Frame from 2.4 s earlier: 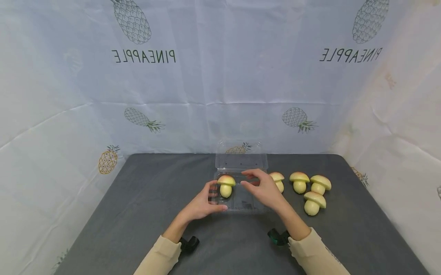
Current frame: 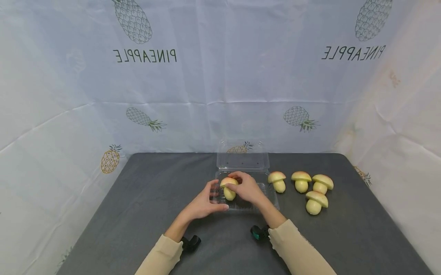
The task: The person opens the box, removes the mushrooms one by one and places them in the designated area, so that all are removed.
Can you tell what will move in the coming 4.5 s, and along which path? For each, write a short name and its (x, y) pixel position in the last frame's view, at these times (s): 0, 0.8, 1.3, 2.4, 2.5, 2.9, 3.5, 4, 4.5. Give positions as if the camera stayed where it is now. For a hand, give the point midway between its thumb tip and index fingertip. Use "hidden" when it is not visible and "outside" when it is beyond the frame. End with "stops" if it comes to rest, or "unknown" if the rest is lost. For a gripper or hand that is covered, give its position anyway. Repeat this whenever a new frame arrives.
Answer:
yellow toy mushroom with pinkish cap: (229, 188) (237, 188) (246, 188) (271, 187) (274, 188) (284, 188) (291, 192) (292, 195) (293, 196)
right hand: (226, 182) (235, 182) (244, 182) (272, 181) (275, 181) (286, 183) (291, 186) (291, 190) (290, 192)

